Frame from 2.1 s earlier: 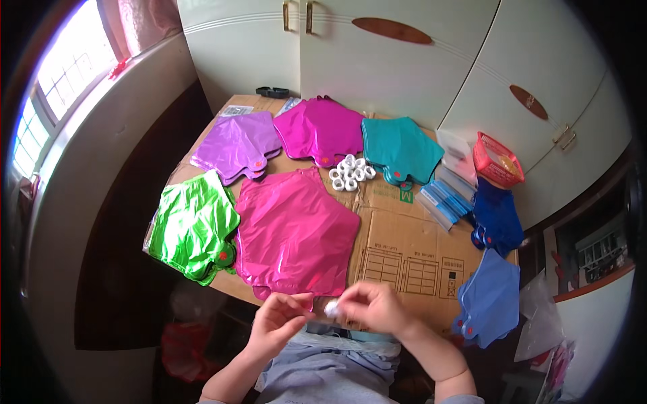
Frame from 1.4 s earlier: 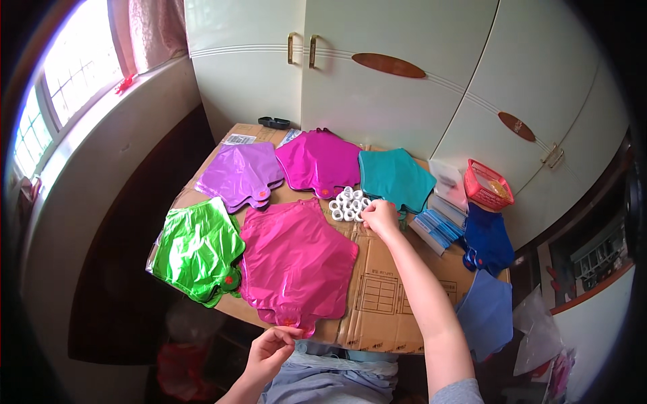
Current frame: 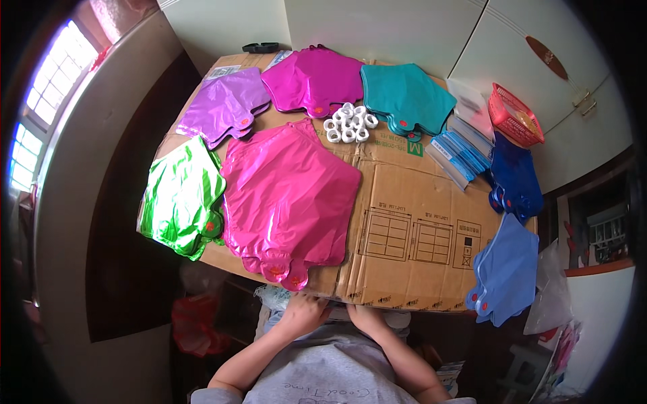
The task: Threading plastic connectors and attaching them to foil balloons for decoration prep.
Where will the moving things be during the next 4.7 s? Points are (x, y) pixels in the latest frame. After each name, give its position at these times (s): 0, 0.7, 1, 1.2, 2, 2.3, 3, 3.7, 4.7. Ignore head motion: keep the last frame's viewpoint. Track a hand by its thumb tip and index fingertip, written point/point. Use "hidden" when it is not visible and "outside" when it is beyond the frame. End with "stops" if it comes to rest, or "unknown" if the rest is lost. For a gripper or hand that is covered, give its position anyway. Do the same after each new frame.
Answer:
white ribbon coil: hidden hidden (326, 309) (259, 309) (140, 294) (243, 339) (274, 329) (267, 312) (267, 345)
left hand: (329, 310)/(328, 298) (326, 308)/(323, 297) (323, 318)/(321, 312) (254, 315)/(251, 311) (135, 294)/(135, 299) (242, 343)/(241, 338) (271, 334)/(275, 331) (264, 321)/(270, 315) (263, 341)/(271, 339)
right hand: (344, 300)/(347, 287) (338, 301)/(341, 289) (334, 312)/(333, 306) (342, 316)/(339, 310) (350, 306)/(346, 294) (281, 338)/(274, 310) (283, 335)/(284, 301) (279, 334)/(277, 331) (278, 330)/(278, 326)

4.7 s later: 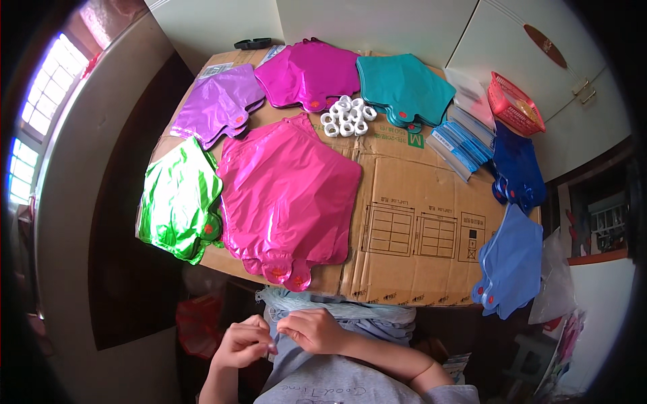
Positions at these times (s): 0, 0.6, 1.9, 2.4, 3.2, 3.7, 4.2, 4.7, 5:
white ribbon coil: (272, 347) (283, 322) (284, 310) (142, 263) (265, 341) (300, 334) (299, 343) (309, 346) (307, 343)
left hand: (267, 343)/(276, 341) (281, 328)/(287, 322) (297, 311)/(292, 308) (139, 267)/(141, 267) (263, 346)/(263, 345) (298, 342)/(305, 337) (295, 348)/(307, 343) (304, 353)/(313, 348) (305, 346)/(308, 345)
right hand: (283, 331)/(282, 327) (297, 321)/(296, 315) (380, 320)/(381, 303) (385, 313)/(378, 305) (301, 353)/(296, 348) (312, 345)/(311, 341) (312, 342)/(312, 340) (317, 338)/(316, 334) (320, 329)/(319, 327)

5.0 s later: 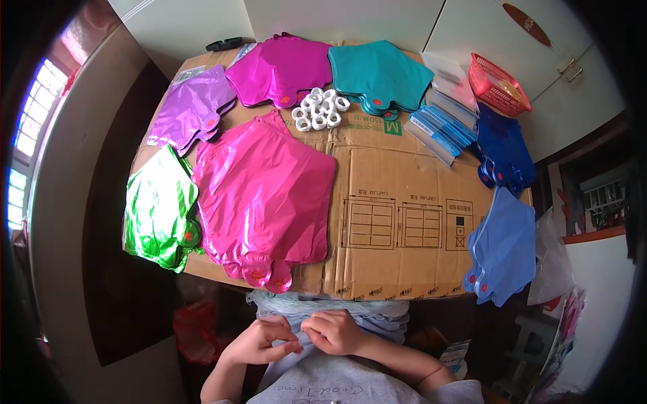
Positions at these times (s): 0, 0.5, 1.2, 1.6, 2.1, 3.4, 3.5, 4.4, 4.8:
white ribbon coil: (296, 344) (158, 281) (249, 314) (294, 341) (297, 317) (314, 320) (314, 320) (299, 301) (306, 303)
left hand: (294, 348)/(297, 346) (148, 281)/(155, 279) (249, 326)/(253, 311) (286, 345)/(296, 335) (292, 333)/(303, 325) (313, 329)/(316, 325) (312, 327)/(317, 327) (291, 312)/(304, 298) (301, 314)/(314, 302)
right hand: (309, 329)/(307, 327) (349, 315)/(351, 299) (286, 334)/(285, 327) (303, 326)/(304, 322) (306, 341)/(305, 337) (314, 319)/(318, 310) (318, 317)/(318, 310) (328, 318)/(326, 305) (324, 329)/(311, 326)

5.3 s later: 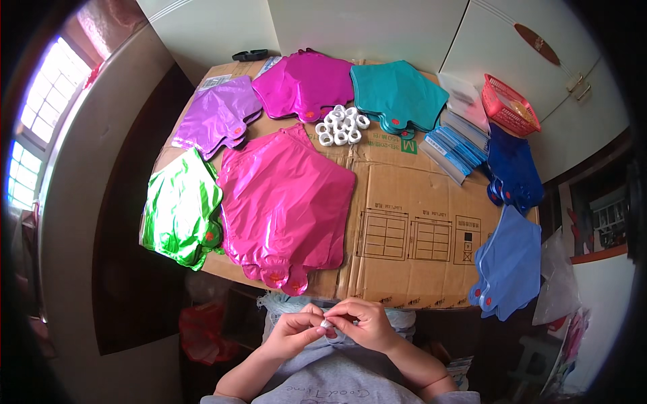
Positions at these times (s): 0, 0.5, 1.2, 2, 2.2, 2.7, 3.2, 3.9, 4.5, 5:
white ribbon coil: (327, 324) (326, 328) (351, 314) (346, 228) (379, 145) (366, 127) (362, 131) stops
white ribbon coil: hidden hidden hidden hidden hidden hidden hidden hidden (211, 313) (184, 304)
left hand: (323, 331)/(329, 331) (320, 334)/(327, 338) (348, 315)/(354, 308) (284, 235)/(280, 217) (291, 260)/(291, 254) (287, 279)/(289, 274) (283, 301)/(286, 296) (321, 343)/(331, 334) (207, 320)/(207, 315) (183, 307)/(181, 304)
right hand: (330, 319)/(328, 313) (335, 330)/(332, 322) (355, 314)/(357, 308) (358, 218)/(360, 216) (382, 143)/(386, 143) (366, 127)/(370, 127) (392, 140)/(386, 138) (349, 342)/(342, 337) (352, 336)/(355, 333) (395, 324)/(397, 319)

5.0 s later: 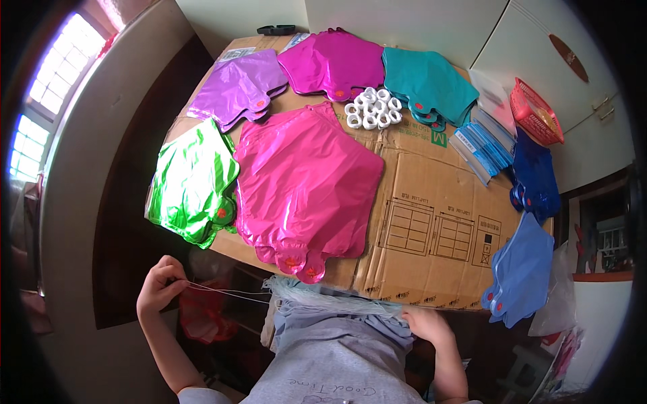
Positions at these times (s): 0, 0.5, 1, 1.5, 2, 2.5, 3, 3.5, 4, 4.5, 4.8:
white ribbon coil: (188, 283) (307, 334) (307, 317) (295, 320) (299, 329) (285, 311) (300, 333) (293, 298) (311, 314) (293, 331) (307, 314)
left hand: (187, 286)/(184, 283) (298, 335)/(300, 329) (300, 320)/(309, 317) (295, 329)/(298, 324) (294, 330)/(304, 325) (289, 332)/(297, 318) (293, 332)/(304, 328) (289, 311)/(297, 298) (303, 318)/(311, 313) (288, 329)/(301, 325) (294, 317)/(304, 309)
right hand: (403, 318)/(405, 314) (303, 350)/(297, 331) (314, 337)/(314, 332) (307, 331)/(304, 330) (310, 325)/(309, 321) (302, 332)/(302, 329) (315, 320)/(315, 317) (312, 327)/(314, 324) (326, 328)/(326, 324) (312, 315)/(317, 312) (312, 324)/(315, 319)

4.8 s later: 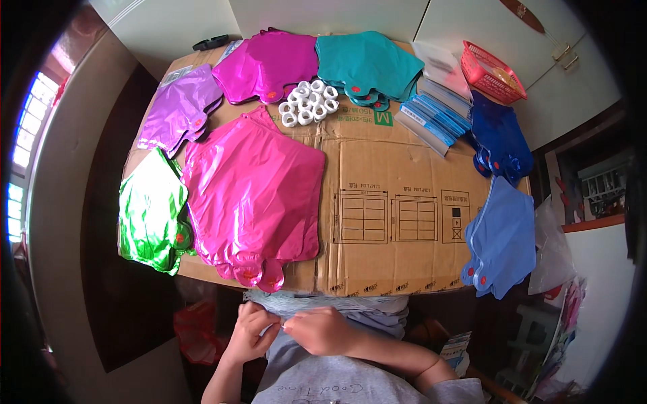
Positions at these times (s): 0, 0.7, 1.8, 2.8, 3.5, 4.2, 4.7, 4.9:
white ribbon coil: (282, 322) (278, 316) (246, 298) (255, 319) (297, 329) (304, 316) stops
left hand: (273, 327)/(280, 318) (270, 326)/(278, 314) (248, 306)/(247, 304) (242, 330)/(255, 317) (296, 342)/(305, 336) (296, 326)/(309, 314) (300, 324)/(308, 316) (304, 321)/(312, 311)
right hand: (287, 332)/(290, 326) (292, 337)/(295, 333) (382, 305)/(380, 304) (288, 337)/(282, 323) (303, 339)/(301, 334) (312, 329)/(310, 326) (314, 313)/(308, 306) (313, 317)/(306, 308)

